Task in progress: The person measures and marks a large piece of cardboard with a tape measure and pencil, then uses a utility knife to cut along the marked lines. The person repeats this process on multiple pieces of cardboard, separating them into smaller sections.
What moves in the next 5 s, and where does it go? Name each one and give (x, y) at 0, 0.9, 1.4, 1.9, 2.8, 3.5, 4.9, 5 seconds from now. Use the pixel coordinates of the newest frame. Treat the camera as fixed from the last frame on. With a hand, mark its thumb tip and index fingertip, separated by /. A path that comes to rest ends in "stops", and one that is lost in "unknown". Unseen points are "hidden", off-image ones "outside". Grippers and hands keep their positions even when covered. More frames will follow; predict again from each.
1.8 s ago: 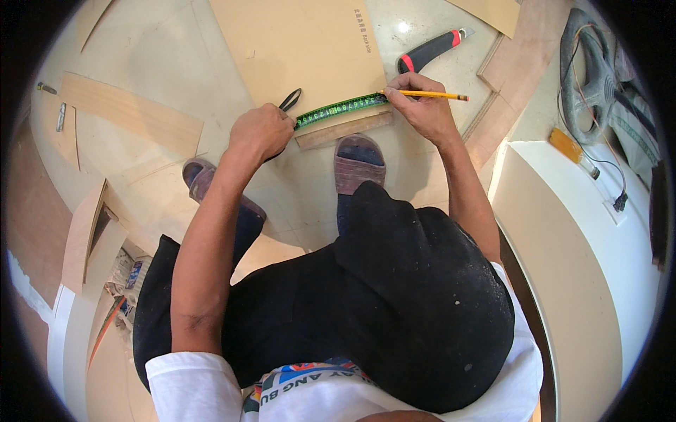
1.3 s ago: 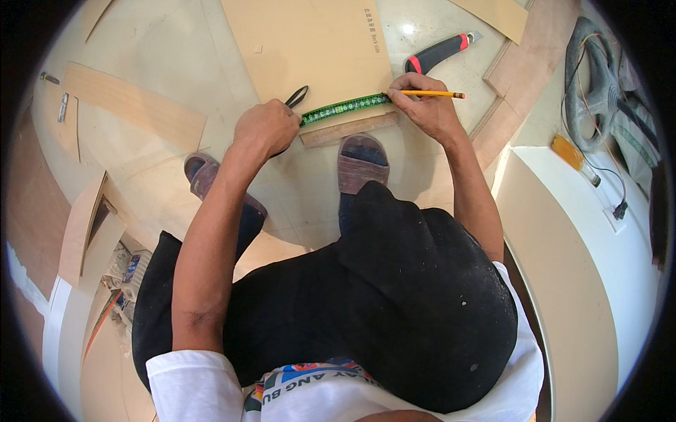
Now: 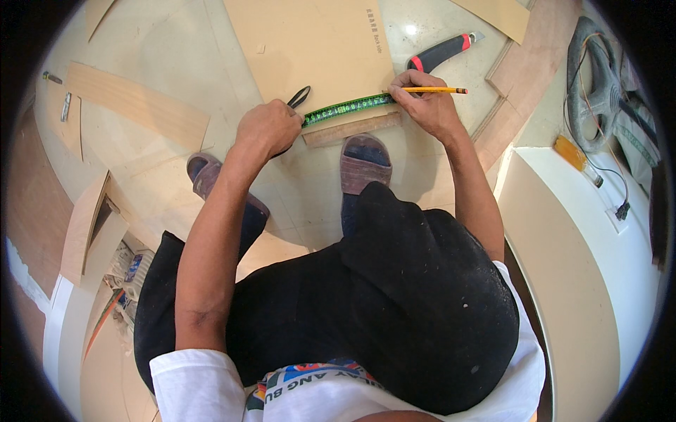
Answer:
black tape measure with green blade: (285, 134) (241, 116) outside outside outside outside stops
yellow pencil: (428, 90) (438, 3) outside outside hidden hidden hidden hidden
left hand: (296, 117)/(287, 128) (271, 81)/(266, 104) outside outside outside outside stops
right hand: (392, 90)/(398, 90) outside outside outside unknown

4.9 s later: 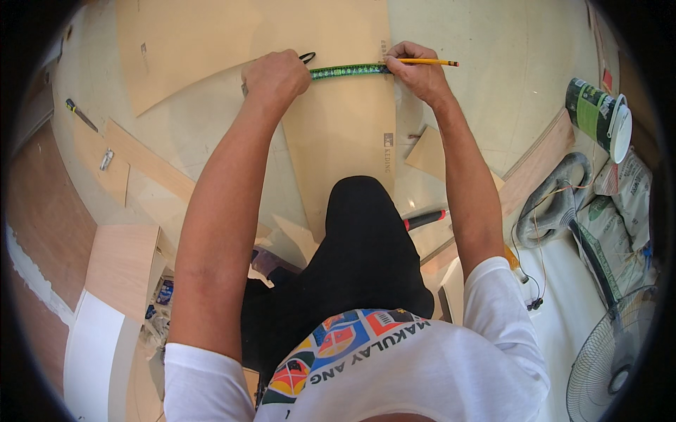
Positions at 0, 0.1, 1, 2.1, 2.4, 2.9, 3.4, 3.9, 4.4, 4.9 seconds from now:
black tape measure with green blade: (264, 82) (264, 82) (265, 93) outside outside outside stops
yellow pencil: (423, 61) (423, 63) (436, 33) (411, 22) (417, 22) hidden outside hidden outside outside
left hand: (287, 77)/(286, 75) (288, 77)/(287, 76) (293, 83)/(288, 88) outside outside outside stops
right hand: (388, 61)/(391, 63) (388, 62)/(392, 64) (421, 10)/(424, 6) (408, 12)/outside (414, 9)/outside unknown

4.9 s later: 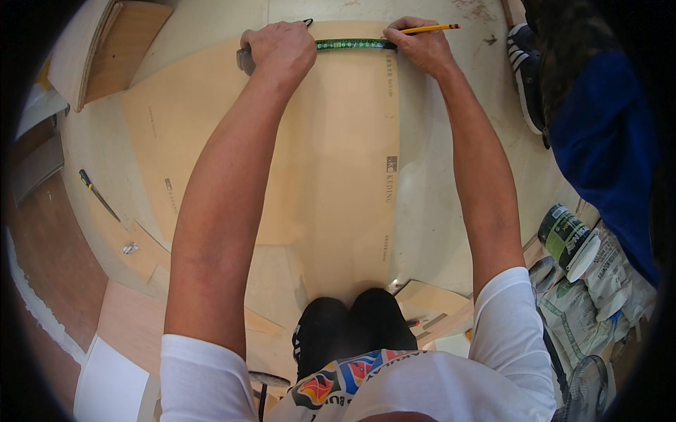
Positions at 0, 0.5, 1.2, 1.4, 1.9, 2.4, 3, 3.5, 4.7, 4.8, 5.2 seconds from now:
black tape measure with green blade: (249, 58) (250, 59) (250, 59) (246, 62) (235, 232) (261, 278) (259, 296) (255, 311) stops
yellow pencil: (424, 28) (423, 29) (422, 26) (447, 131) (396, 232) (412, 226) (384, 341) (372, 339) (364, 348) (361, 357) (370, 345)
large tan L-shaped sheet: (321, 185) (321, 185) (321, 185) (321, 185) (321, 185) (321, 185) (321, 185) (324, 225) (311, 230) (308, 233) (317, 227)
left hand: (291, 45)/(289, 48) (290, 45)/(288, 47) (290, 45)/(289, 47) (285, 47)/(282, 50) (240, 216)/(204, 206) (265, 271)/(252, 263) (261, 278)/(254, 269) (310, 294)/(304, 284) (295, 295)/(296, 287) (294, 296)/(294, 288) (301, 295)/(302, 289)
right hand: (386, 34)/(389, 32) (384, 33)/(389, 31) (392, 26)/(395, 29) (441, 98)/(435, 91) (394, 214)/(408, 202) (412, 202)/(420, 187) (380, 332)/(387, 327) (366, 333)/(376, 328) (360, 339)/(363, 339) (356, 348)/(359, 348) (367, 336)/(370, 336)

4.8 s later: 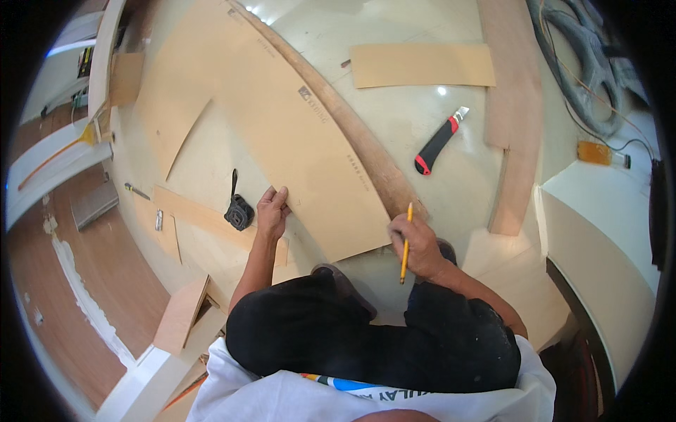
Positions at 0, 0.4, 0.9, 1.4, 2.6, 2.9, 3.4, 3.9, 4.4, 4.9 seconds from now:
yellow pencil: (407, 245) (422, 225) (419, 219) (429, 224) (470, 204) stops
large tan L-shaped sheet: (254, 100) (260, 93) (257, 91) (260, 89) (197, 75) stops
notched pinkish plywood board: (514, 90) (514, 90) (514, 90) (514, 90) (566, 160) (367, 118) (297, 131) (301, 135) (300, 134) (310, 132)
left hand: (283, 189)/(286, 183) (289, 183)/(292, 179) (287, 179)/(291, 175) (285, 178)/(286, 181) (331, 169)/(327, 156) (261, 151)/(265, 143) (251, 144)/(239, 140) (261, 121)/(242, 122) stops
right hand: (394, 234)/(394, 226) (413, 215)/(413, 207) (412, 206)/(414, 201) (425, 209)/(426, 200) (544, 315)/(579, 269) (442, 263)/(466, 218) (369, 220)/(385, 185) (367, 231)/(382, 207) (368, 234)/(384, 208) (365, 237)/(386, 206)

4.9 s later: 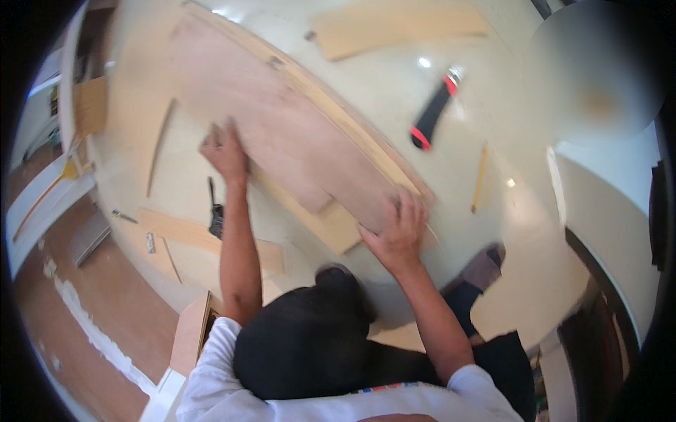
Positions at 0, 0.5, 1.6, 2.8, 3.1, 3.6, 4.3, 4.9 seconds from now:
notched pinkish plywood board: (277, 124) (278, 139) (281, 138) (271, 135) (286, 137) (286, 137) (264, 130) (264, 129)
right hand: (360, 230)/(378, 191) (393, 249)/(412, 212) (389, 251)/(409, 214) (464, 219)/(468, 206) (378, 241)/(405, 199) (377, 240)/(408, 195) stops

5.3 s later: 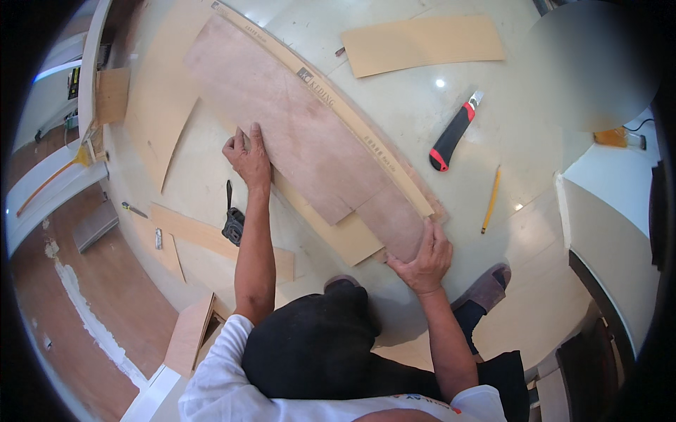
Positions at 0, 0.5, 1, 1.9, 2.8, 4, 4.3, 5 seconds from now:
notched pinkish plywood board: (298, 134) (296, 134) (317, 142) (233, 69) stops
red and black utility knife: (454, 132) (454, 132) (454, 132) (286, 55) (314, 89) (376, 130) (281, 58) (283, 60)
left hand: (256, 126)/(239, 128) (256, 126)/(235, 127) (299, 89)/(271, 80) (306, 107)/(283, 93) (301, 103)/(279, 91) (301, 104)/(276, 91) (308, 110)/(282, 94) (307, 109)/(283, 94)
right hand: (394, 251)/(428, 219) (392, 253)/(427, 219) (446, 188)/(467, 179) (284, 58)/(295, 59) (318, 96)/(323, 95) (365, 130)/(378, 132) (286, 63)/(294, 62) (286, 67)/(292, 65)

